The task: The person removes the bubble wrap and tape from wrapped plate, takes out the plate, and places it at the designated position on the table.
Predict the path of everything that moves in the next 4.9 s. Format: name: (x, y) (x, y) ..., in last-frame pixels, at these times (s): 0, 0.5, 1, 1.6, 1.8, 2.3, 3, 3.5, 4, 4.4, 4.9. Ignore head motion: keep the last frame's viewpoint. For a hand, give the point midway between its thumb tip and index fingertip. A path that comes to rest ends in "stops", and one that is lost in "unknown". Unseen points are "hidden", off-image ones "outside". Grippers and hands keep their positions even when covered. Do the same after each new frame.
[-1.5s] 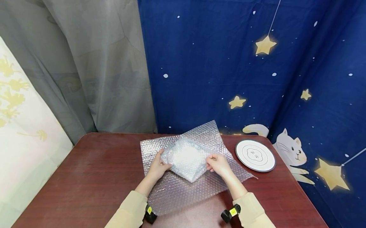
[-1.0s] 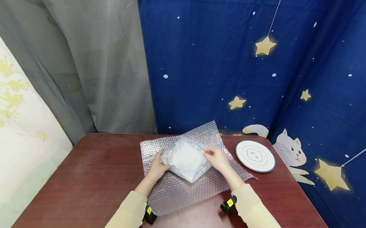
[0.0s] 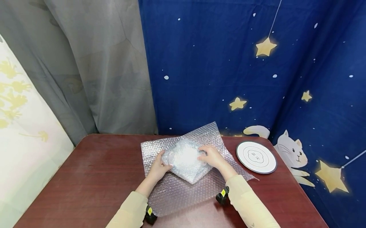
left hand: (164, 159) (164, 159) (164, 159) (164, 159) (164, 159) (167, 161) (166, 163) (163, 163) (155, 163) (152, 164) (155, 170)
right hand: (195, 153) (194, 156) (194, 158) (194, 160) (195, 161) (196, 161) (197, 162) (197, 164) (196, 166) stops

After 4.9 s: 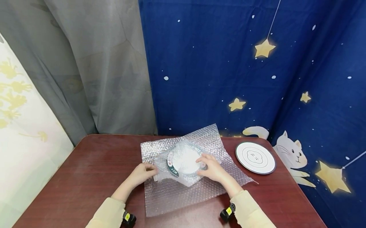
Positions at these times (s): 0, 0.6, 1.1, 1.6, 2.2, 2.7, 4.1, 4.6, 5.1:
left hand: (154, 171) (154, 172) (153, 172) (153, 174) (154, 176) (155, 176) (155, 171) (157, 163) (158, 158)
right hand: (194, 169) (194, 171) (195, 169) (199, 164) (206, 159) (210, 155) (212, 159) stops

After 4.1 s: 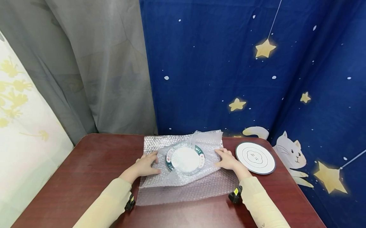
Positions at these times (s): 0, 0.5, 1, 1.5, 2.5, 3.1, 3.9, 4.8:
left hand: (155, 169) (157, 161) (158, 156) (159, 152) (159, 146) (158, 148) (158, 152) (159, 154)
right hand: (212, 158) (212, 158) (213, 160) (214, 163) (211, 167) unknown

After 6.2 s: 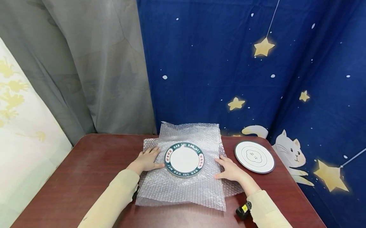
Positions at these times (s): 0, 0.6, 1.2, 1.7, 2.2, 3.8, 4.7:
right hand: (212, 168) (213, 163) (210, 157) (206, 154) (203, 157) (197, 167) (199, 169)

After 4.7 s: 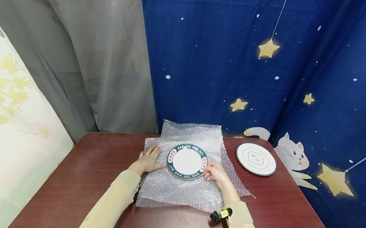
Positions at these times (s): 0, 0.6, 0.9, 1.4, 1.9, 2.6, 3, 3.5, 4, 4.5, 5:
white plate with green lettered rim: (187, 161) (189, 161) (189, 161) (192, 159) (194, 157) (199, 154) (203, 153) (207, 151) (212, 150) (218, 148) (224, 148)
right hand: (201, 170) (202, 170) (203, 170) (203, 170) (206, 168) (211, 166) (213, 165) (217, 164) (221, 162) (226, 162) (230, 161)

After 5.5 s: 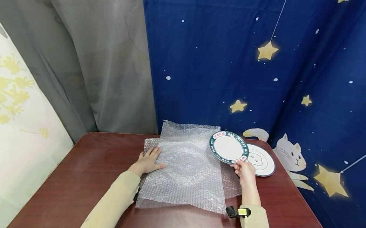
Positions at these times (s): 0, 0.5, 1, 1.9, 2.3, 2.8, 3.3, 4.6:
white plate with green lettered rim: (229, 148) (235, 148) (243, 150) (249, 152) (252, 154) (254, 156) (255, 158) hidden
right hand: (234, 162) (238, 162) (244, 163) (251, 166) (252, 167) (254, 168) (256, 170) unknown

